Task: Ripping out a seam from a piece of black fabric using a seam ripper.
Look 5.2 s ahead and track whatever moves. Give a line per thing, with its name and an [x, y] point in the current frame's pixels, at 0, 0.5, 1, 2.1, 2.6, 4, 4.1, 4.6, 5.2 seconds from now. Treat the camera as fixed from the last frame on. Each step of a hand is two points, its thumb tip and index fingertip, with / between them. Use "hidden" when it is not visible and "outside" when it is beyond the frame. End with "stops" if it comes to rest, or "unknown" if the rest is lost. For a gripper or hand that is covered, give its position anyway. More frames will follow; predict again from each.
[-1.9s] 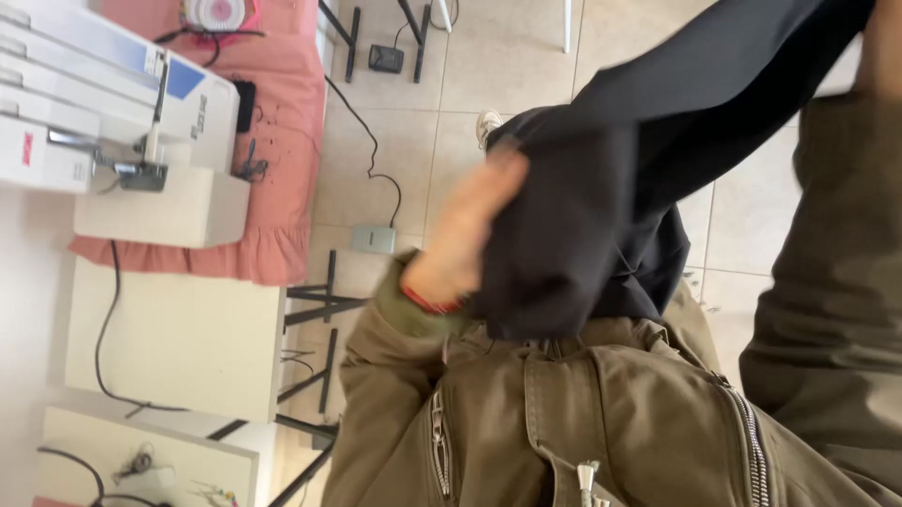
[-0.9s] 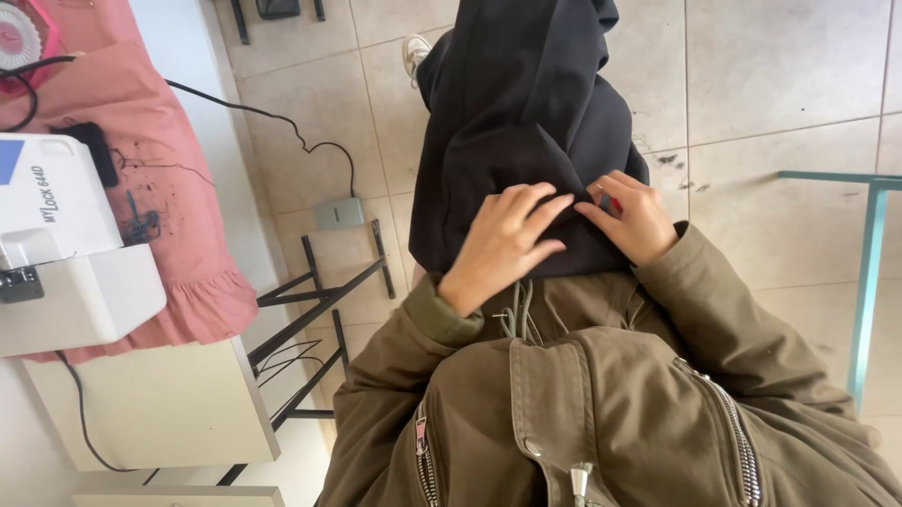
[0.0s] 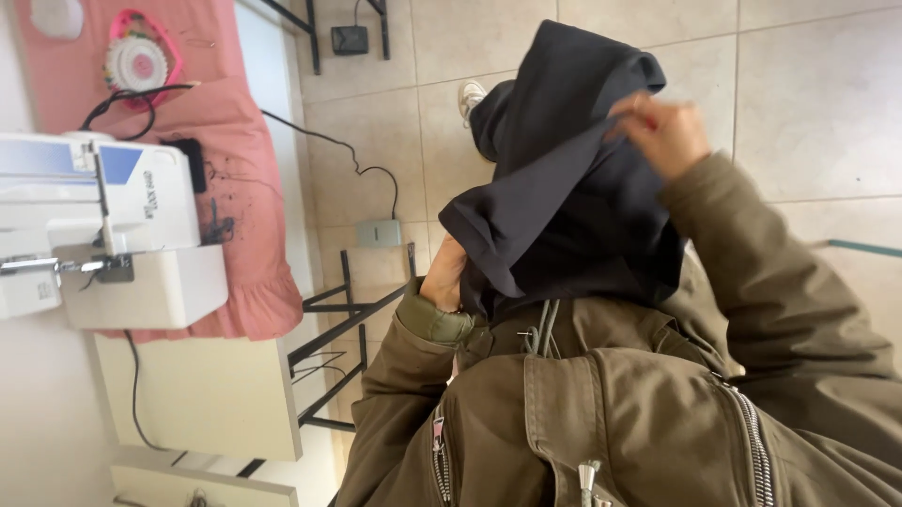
black fabric garment: [571, 176] [551, 155] [570, 162] [549, 162] [547, 157] [533, 138] [544, 130] [539, 172] [551, 168]
red-handled seam ripper: [633, 187] [638, 145] [683, 35] [669, 200] [637, 229] hidden hidden [655, 230] [580, 306]
left hand: [478, 218]/[500, 197] [527, 198]/[544, 174] [469, 73]/[481, 66] [561, 206]/[556, 215] [572, 218]/[575, 215] [494, 68]/[501, 48] [504, 153]/[515, 137] [588, 260]/[610, 245] [485, 159]/[519, 150]
right hand: [626, 116]/[617, 107] [571, 169]/[571, 122] [662, 30]/[653, 27] [634, 192]/[629, 197] [602, 217]/[593, 191] unknown

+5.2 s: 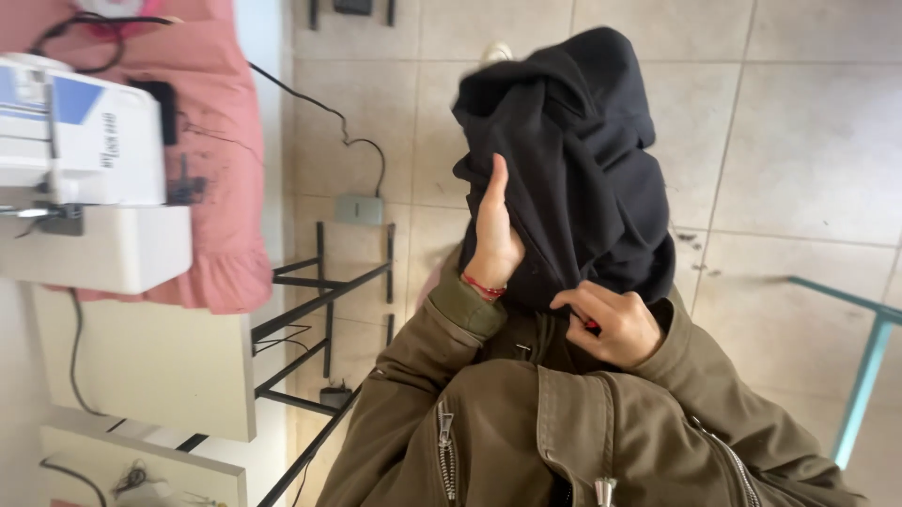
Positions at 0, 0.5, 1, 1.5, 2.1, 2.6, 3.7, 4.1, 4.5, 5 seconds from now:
black fabric garment: [571, 176] [545, 211] [591, 199] [594, 194] [590, 185] [613, 183] [637, 179] stops
red-handled seam ripper: [586, 323] [651, 296] [713, 270] [652, 234] [661, 231] hidden [660, 281] stops
left hand: [501, 158]/[536, 152] [506, 191]/[517, 148] [567, 214]/[580, 193] [580, 260]/[587, 191] [587, 272]/[593, 220] [618, 289]/[613, 255] [626, 263]/[619, 250] stops
right hand: [573, 305]/[559, 288] [580, 118]/[563, 106] [692, 269]/[693, 255] [605, 224]/[620, 224] [621, 206]/[629, 217] [591, 258]/[576, 253] [667, 295]/[679, 282] stops

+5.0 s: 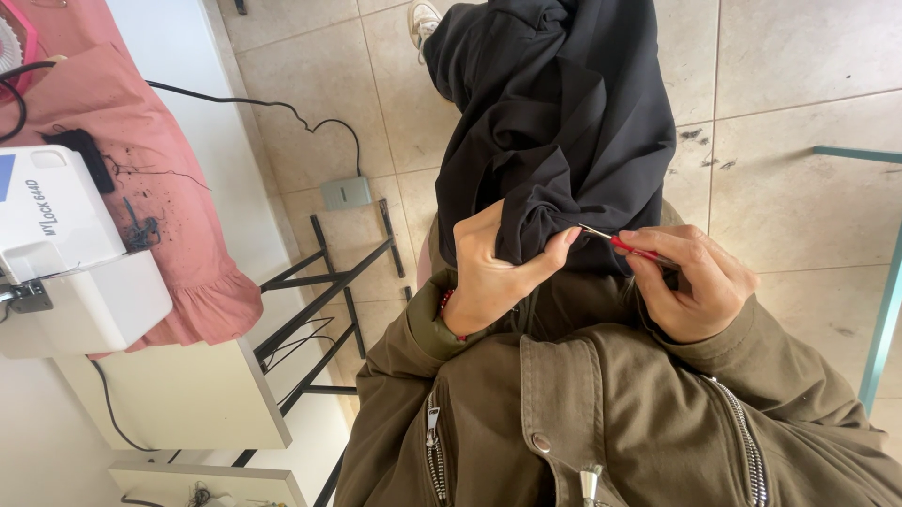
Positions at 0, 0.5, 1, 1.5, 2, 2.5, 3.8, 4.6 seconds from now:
left hand: [572, 227]/[563, 217] [575, 228]/[565, 219] [588, 243]/[577, 228] [580, 265]/[560, 228] [574, 261]/[560, 219] [580, 262]/[560, 218] [581, 264]/[577, 241] [579, 266]/[581, 247]

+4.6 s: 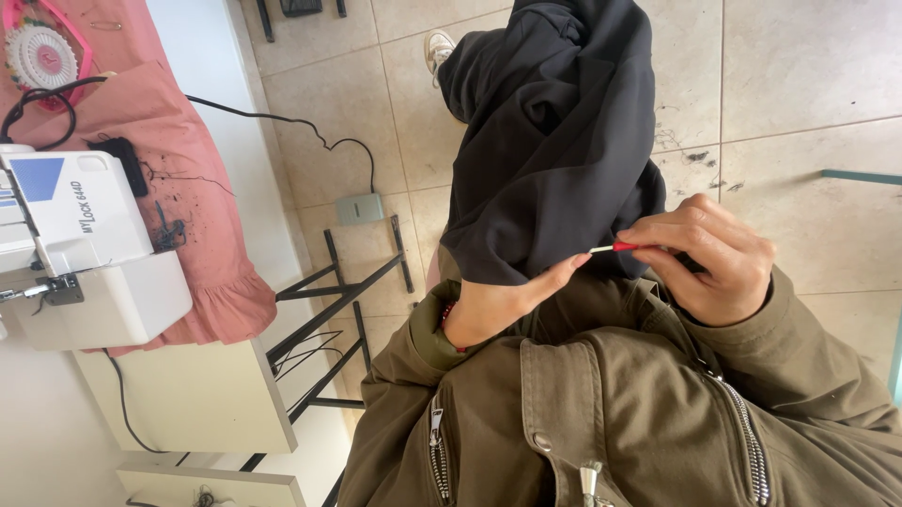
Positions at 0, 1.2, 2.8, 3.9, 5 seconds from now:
red-handled seam ripper: [624, 246] [617, 251] [626, 246] [624, 244] [638, 280]
left hand: [577, 262]/[578, 244] [571, 265]/[585, 243] [575, 268]/[586, 243] [573, 269]/[580, 250] [572, 267]/[568, 229]
right hand: [636, 246]/[635, 231] [623, 248]/[624, 237] [630, 242]/[636, 230] [630, 243]/[633, 231] [599, 244]/[594, 231]

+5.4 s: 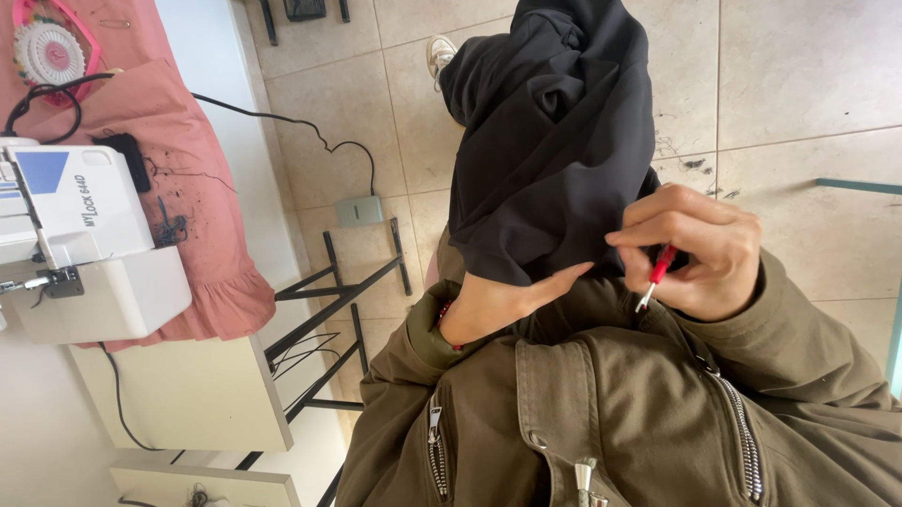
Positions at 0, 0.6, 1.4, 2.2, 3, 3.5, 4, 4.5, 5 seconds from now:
black fabric garment: [558, 155] [560, 157] [557, 155] [558, 157] [556, 159] [540, 189] [547, 158] stops
red-handled seam ripper: [658, 272] [648, 282] [650, 239] [632, 242] [614, 245] [621, 259] [608, 234] [608, 238] [606, 242]
left hand: [583, 275]/[570, 217] [548, 268]/[567, 246] [559, 262]/[550, 206] [561, 266]/[554, 224] [571, 273]/[564, 229] [478, 383]/[517, 272] [554, 242]/[542, 221] [563, 255]/[552, 232] [569, 271]/[569, 249]
right hand: [623, 245]/[615, 238] [603, 253]/[601, 240] [660, 243]/[654, 226] [644, 243]/[633, 223] [624, 243]/[621, 232] [626, 252]/[619, 238] [611, 237]/[609, 219] [611, 240]/[609, 224] [611, 242]/[613, 228]

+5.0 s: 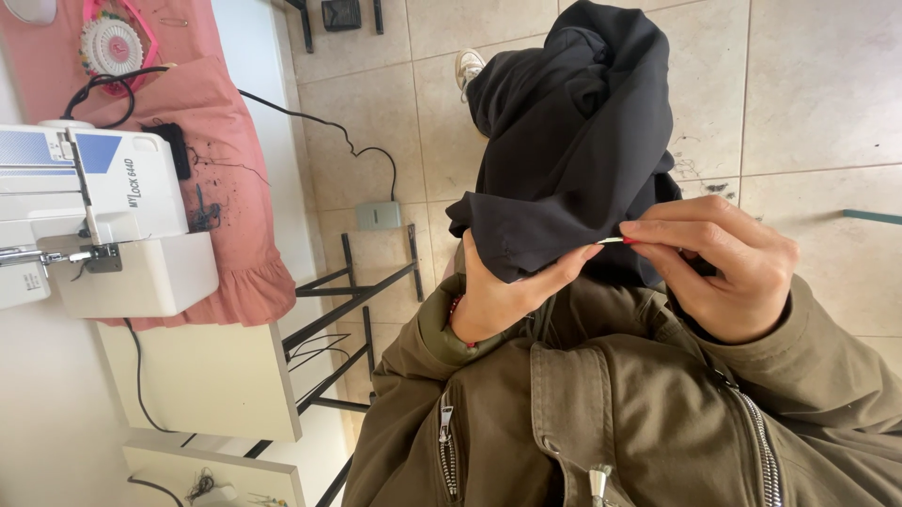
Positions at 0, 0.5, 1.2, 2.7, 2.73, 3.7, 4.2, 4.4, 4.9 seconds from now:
black fabric garment: [575, 152] [577, 152] [578, 153] [577, 152] [579, 153] [598, 133] [586, 134] stops
red-handled seam ripper: [630, 239] [632, 243] [639, 240] [708, 250] [695, 231] [631, 192] [633, 245] [639, 243] [637, 237]
left hand: [592, 265]/[594, 243] [536, 238]/[585, 233] [551, 244]/[566, 232] [573, 263]/[584, 240] [578, 267]/[584, 239] [595, 249]/[589, 211] [584, 239]/[578, 204] stops
right hand: [635, 241]/[638, 226] [637, 243]/[640, 229] [642, 238]/[647, 224] [628, 217]/[618, 183] [618, 212]/[603, 179] [582, 223]/[577, 234] [647, 244]/[639, 227] [647, 245]/[646, 224] [647, 236]/[635, 216]

